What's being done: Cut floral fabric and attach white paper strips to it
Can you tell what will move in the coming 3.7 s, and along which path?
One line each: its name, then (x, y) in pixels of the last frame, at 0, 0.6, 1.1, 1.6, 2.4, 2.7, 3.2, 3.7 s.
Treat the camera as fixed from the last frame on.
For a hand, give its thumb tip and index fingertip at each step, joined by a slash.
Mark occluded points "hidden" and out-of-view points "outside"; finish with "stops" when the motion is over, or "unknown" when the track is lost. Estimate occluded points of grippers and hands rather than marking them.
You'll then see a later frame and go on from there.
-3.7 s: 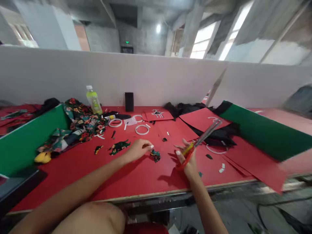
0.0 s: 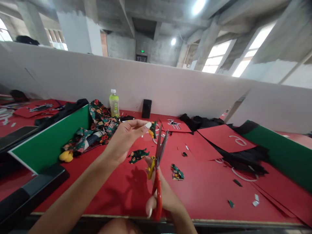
small floral fabric piece: (153, 129) (150, 135) (154, 140) (156, 140) (156, 143) (155, 144) (154, 143) (155, 141)
left hand: (151, 126)/(150, 128) (150, 135)/(151, 137) (151, 139)/(155, 137) (152, 138)/(153, 134) (153, 142)/(155, 138) (153, 142)/(154, 140) (153, 141)/(154, 140) (152, 140)/(152, 138)

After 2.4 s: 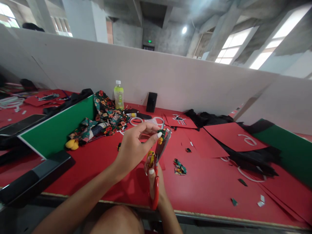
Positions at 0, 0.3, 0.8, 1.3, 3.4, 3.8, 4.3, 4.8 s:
small floral fabric piece: (161, 136) (160, 137) (160, 136) (160, 134) (161, 132) (160, 131) (160, 130) (160, 129)
left hand: (158, 135)/(160, 131) (158, 135)/(159, 133) (158, 134)/(159, 133) (157, 133)/(157, 131) (154, 133)/(158, 129) (157, 130)/(157, 128) (156, 129)/(156, 126) (156, 128)/(154, 125)

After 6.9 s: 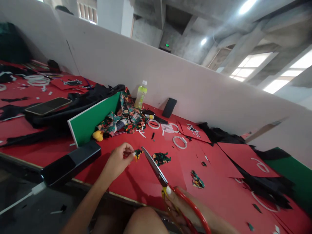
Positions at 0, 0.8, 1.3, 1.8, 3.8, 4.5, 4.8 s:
scissors with red and yellow handles: hidden (169, 183) (218, 174) (215, 167) stops
small floral fabric piece: (132, 153) (135, 151) (136, 151) (151, 132) (147, 134) stops
left hand: (133, 154)/(132, 152) (141, 148)/(139, 148) (143, 144)/(141, 144) (152, 132)/(153, 134) (148, 132)/(147, 135) stops

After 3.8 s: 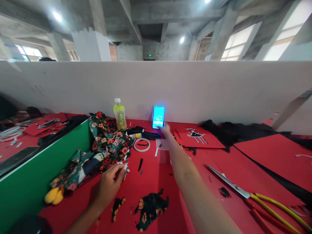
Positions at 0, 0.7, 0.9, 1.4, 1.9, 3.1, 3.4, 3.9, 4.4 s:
right hand: (156, 126)/(159, 121) (161, 121)/(166, 115) (177, 117)/(176, 113) (172, 159)/(168, 154) (160, 126)/(162, 125) (163, 114)/(160, 115) (160, 117)/(162, 110) (160, 117)/(166, 110) (162, 118)/(170, 112)

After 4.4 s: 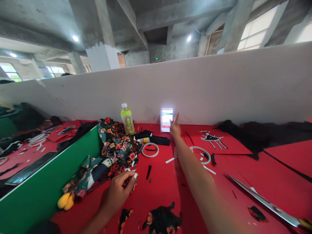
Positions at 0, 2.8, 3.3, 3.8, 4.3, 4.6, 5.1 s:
small floral fabric piece: (135, 180) (132, 178) (161, 191) (155, 188) (144, 176) (140, 174) (132, 179)
left hand: (135, 176)/(137, 178) (132, 178)/(135, 177) (164, 190)/(165, 181) (156, 182)/(155, 178) (146, 174)/(146, 176) (141, 170)/(143, 172) (132, 177)/(138, 177)

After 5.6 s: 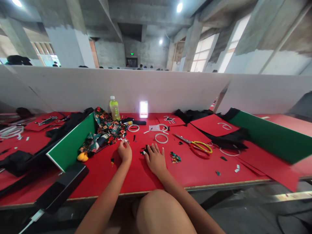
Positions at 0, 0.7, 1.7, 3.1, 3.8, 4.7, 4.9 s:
small floral fabric piece: (125, 141) (126, 141) (125, 142) (126, 141) (136, 144) (138, 150) (138, 150)
left hand: (125, 142)/(128, 140) (126, 141)/(128, 140) (125, 142)/(128, 142) (125, 141)/(128, 140) (136, 138)/(136, 140) (136, 151)/(137, 152) (136, 153)/(137, 154)
right hand: (145, 153)/(146, 146) (151, 153)/(148, 149) (145, 159)/(142, 153) (139, 155)/(138, 146) (136, 148)/(134, 142) (146, 147)/(142, 147) (146, 148)/(143, 147)

